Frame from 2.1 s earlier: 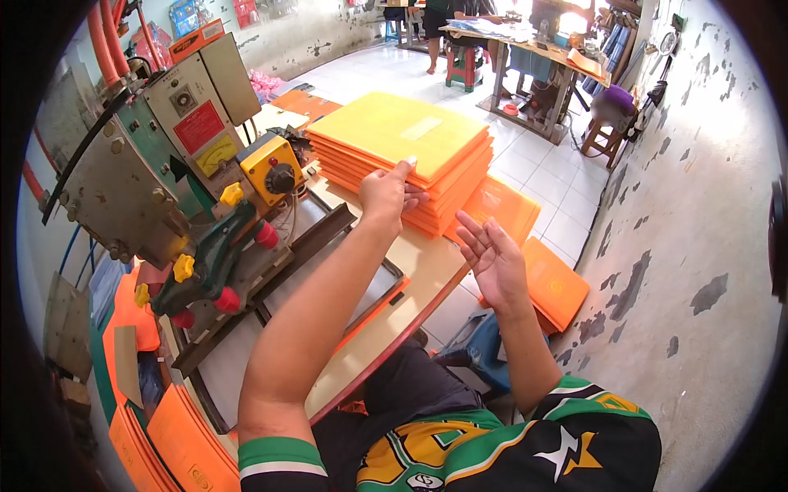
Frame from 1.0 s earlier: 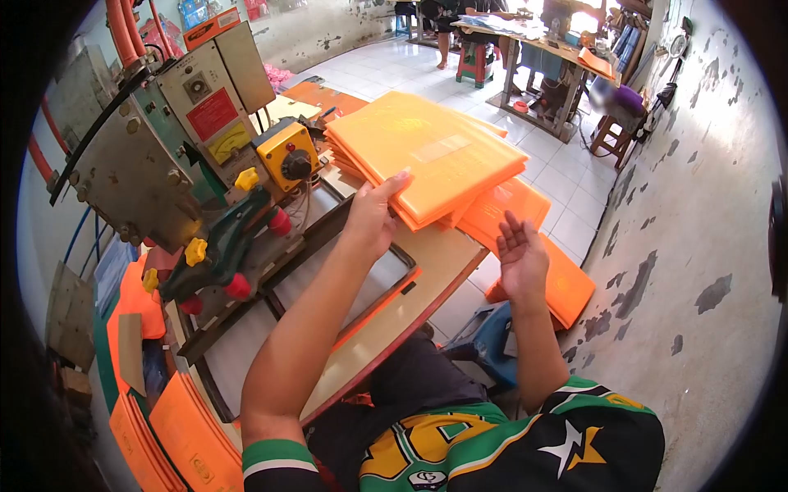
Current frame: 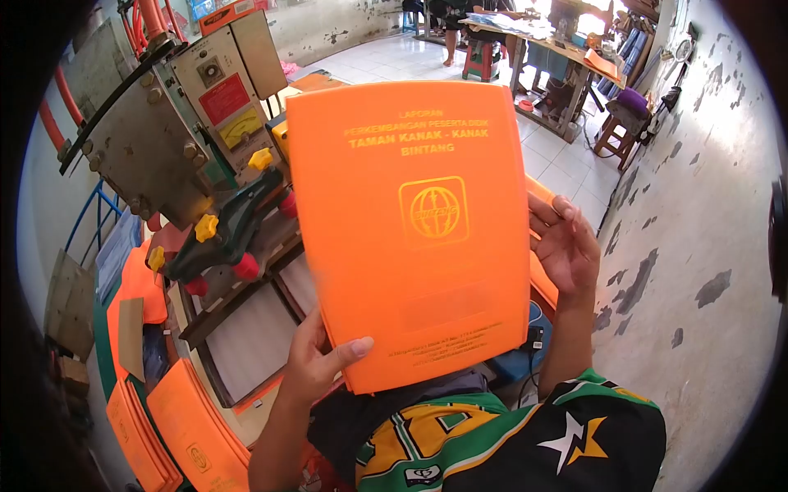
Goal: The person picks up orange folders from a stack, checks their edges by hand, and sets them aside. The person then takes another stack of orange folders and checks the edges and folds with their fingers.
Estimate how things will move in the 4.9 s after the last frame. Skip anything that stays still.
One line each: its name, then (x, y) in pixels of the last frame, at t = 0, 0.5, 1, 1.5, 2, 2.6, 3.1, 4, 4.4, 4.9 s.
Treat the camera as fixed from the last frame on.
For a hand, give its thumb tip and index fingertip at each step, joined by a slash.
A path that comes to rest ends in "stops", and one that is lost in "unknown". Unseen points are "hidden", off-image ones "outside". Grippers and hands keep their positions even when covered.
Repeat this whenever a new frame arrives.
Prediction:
bunch of orange folders: (416, 228) (402, 241) (347, 288) (302, 385) (305, 403) (310, 416) (292, 408) (287, 428) (284, 438) (290, 429)
left hand: (370, 343)/(361, 292) (371, 350)/(361, 305) (352, 402)/(334, 382) (323, 434)/(309, 422) (320, 436)/(309, 428) (275, 455)/(245, 439) (258, 445)/(236, 431) (279, 459)/(253, 440) (282, 467)/(252, 444) (277, 464)/(251, 444)
right hand: (581, 209)/(568, 218) (544, 213)/(529, 213) (488, 270)/(474, 269) (400, 365)/(396, 366) (383, 376)/(383, 380) (384, 371)/(383, 375) (366, 359)/(362, 362) (355, 337)/(361, 337) (341, 355)/(342, 349) (345, 354)/(345, 349)

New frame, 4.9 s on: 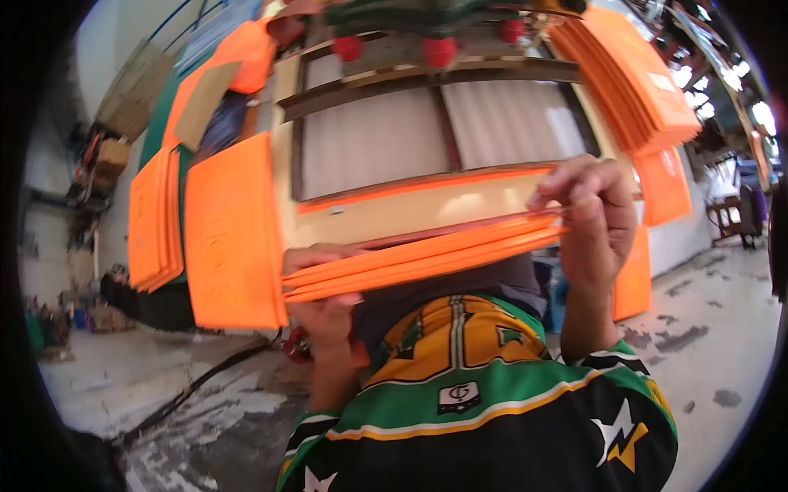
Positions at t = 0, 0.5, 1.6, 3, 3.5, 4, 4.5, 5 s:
bunch of orange folders: (428, 258) (463, 287) (475, 293) (445, 257) stops
left hand: (355, 299)/(322, 257) (363, 336)/(333, 287) (367, 358)/(336, 303) (349, 301)/(321, 259) (353, 293)/(321, 254) (350, 290)/(320, 254) (353, 297)/(320, 259) (353, 301)/(320, 259)
right hand: (591, 198)/(577, 193) (586, 243)/(595, 231) (583, 274)/(595, 264) (559, 222)/(578, 213) (551, 210)/(567, 205) (548, 213)/(562, 204) (568, 225)/(581, 215) (566, 228)/(580, 219)

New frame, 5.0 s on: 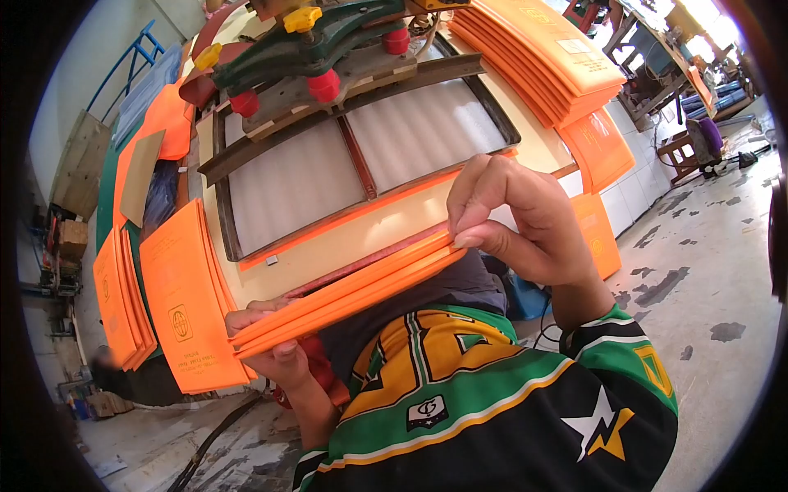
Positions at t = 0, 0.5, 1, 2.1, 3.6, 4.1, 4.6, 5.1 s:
bunch of orange folders: (351, 295) (350, 295) (349, 293) (347, 291) (309, 302) (324, 292) (344, 285) (341, 288)
left hand: (288, 351)/(258, 315) (287, 349)/(257, 315) (286, 345)/(257, 314) (284, 344)/(257, 310) (323, 284)/(284, 269) (344, 280)/(300, 265) (358, 284)/(311, 272) (363, 288)/(310, 275)
right hand: (460, 243)/(477, 228) (461, 244)/(482, 228) (461, 239)/(482, 226) (454, 253)/(474, 235) (242, 308)/(238, 296) (261, 283)/(263, 274) (282, 296)/(288, 285) (281, 287)/(286, 275)

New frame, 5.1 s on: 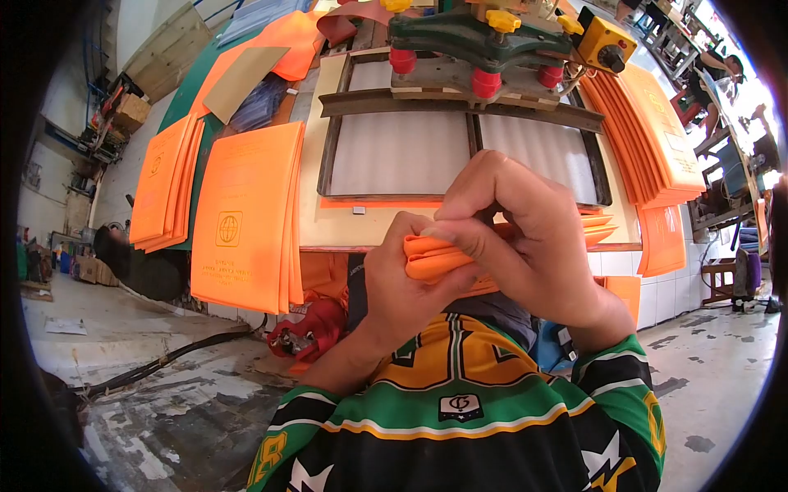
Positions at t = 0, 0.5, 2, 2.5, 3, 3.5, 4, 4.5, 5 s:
bunch of orange folders: (478, 256) (485, 269) (501, 277) (472, 273) (395, 207) (405, 201) (505, 221) (510, 261) (464, 272)
left hand: (478, 267)/(435, 235) (489, 290)/(445, 255) (489, 307)/(450, 264) (409, 309)/(388, 268) (231, 269)/(249, 216) (238, 270)/(247, 224) (344, 289)/(336, 236) (419, 306)/(399, 232) (440, 301)/(433, 271)
right hand: (444, 231)/(457, 222) (462, 249)/(474, 237) (461, 275)/(479, 261) (698, 240)/(688, 230) (618, 256)/(615, 257) (545, 277)/(550, 273) (634, 235)/(640, 233) (560, 286)/(563, 272) (492, 292)/(507, 267)

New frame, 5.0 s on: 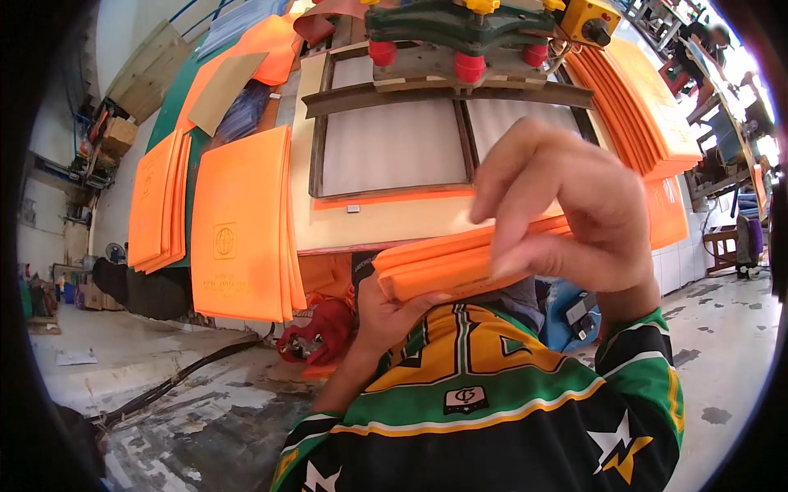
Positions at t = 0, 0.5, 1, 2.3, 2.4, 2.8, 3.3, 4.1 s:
bunch of orange folders: (465, 262) (485, 262) (492, 259) (496, 261) (496, 261) (496, 263) (502, 264) (499, 258)
left hand: (443, 294)/(434, 264) (460, 292)/(444, 250) (468, 291)/(449, 249) (472, 293)/(455, 255) (472, 293)/(455, 255) (473, 295)/(456, 262) (474, 297)/(457, 268) (470, 293)/(454, 260)
right hand: (495, 284)/(508, 257) (469, 249)/(487, 232) (483, 250)/(498, 239) (490, 237)/(509, 225) (492, 239)/(511, 226) (484, 253)/(506, 236) (504, 235)/(524, 223) (604, 165)/(597, 170)

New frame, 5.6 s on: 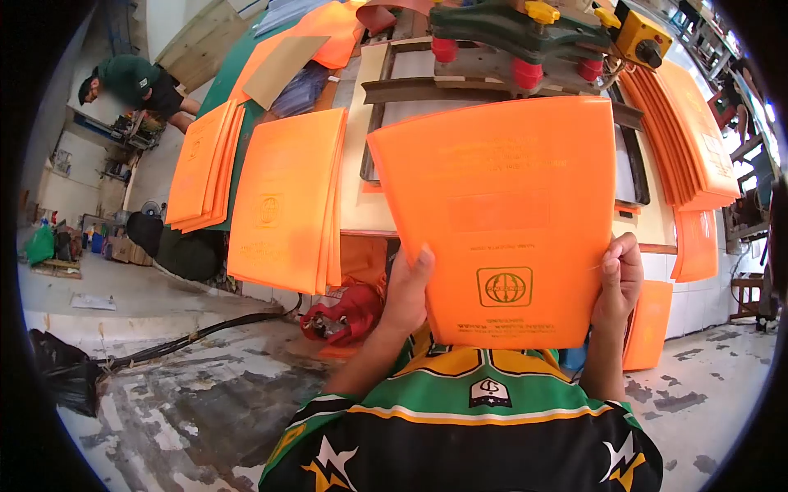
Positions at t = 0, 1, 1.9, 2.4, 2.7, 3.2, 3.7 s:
bunch of orange folders: (502, 219) (268, 184) (279, 200) (286, 198) (289, 195) (288, 197) (282, 200)
left hand: (420, 245)/(438, 224) (193, 202)/(225, 184) (233, 179)/(237, 186) (231, 202)/(227, 192) (223, 224)/(218, 219) (222, 272)/(230, 261) (233, 265)/(247, 247)
right hand: (610, 256)/(610, 259) (635, 231)/(626, 233) (604, 233)/(604, 236) (669, 186)/(664, 188) (711, 189)/(708, 193) (666, 206)/(664, 210) (663, 214)/(664, 218)

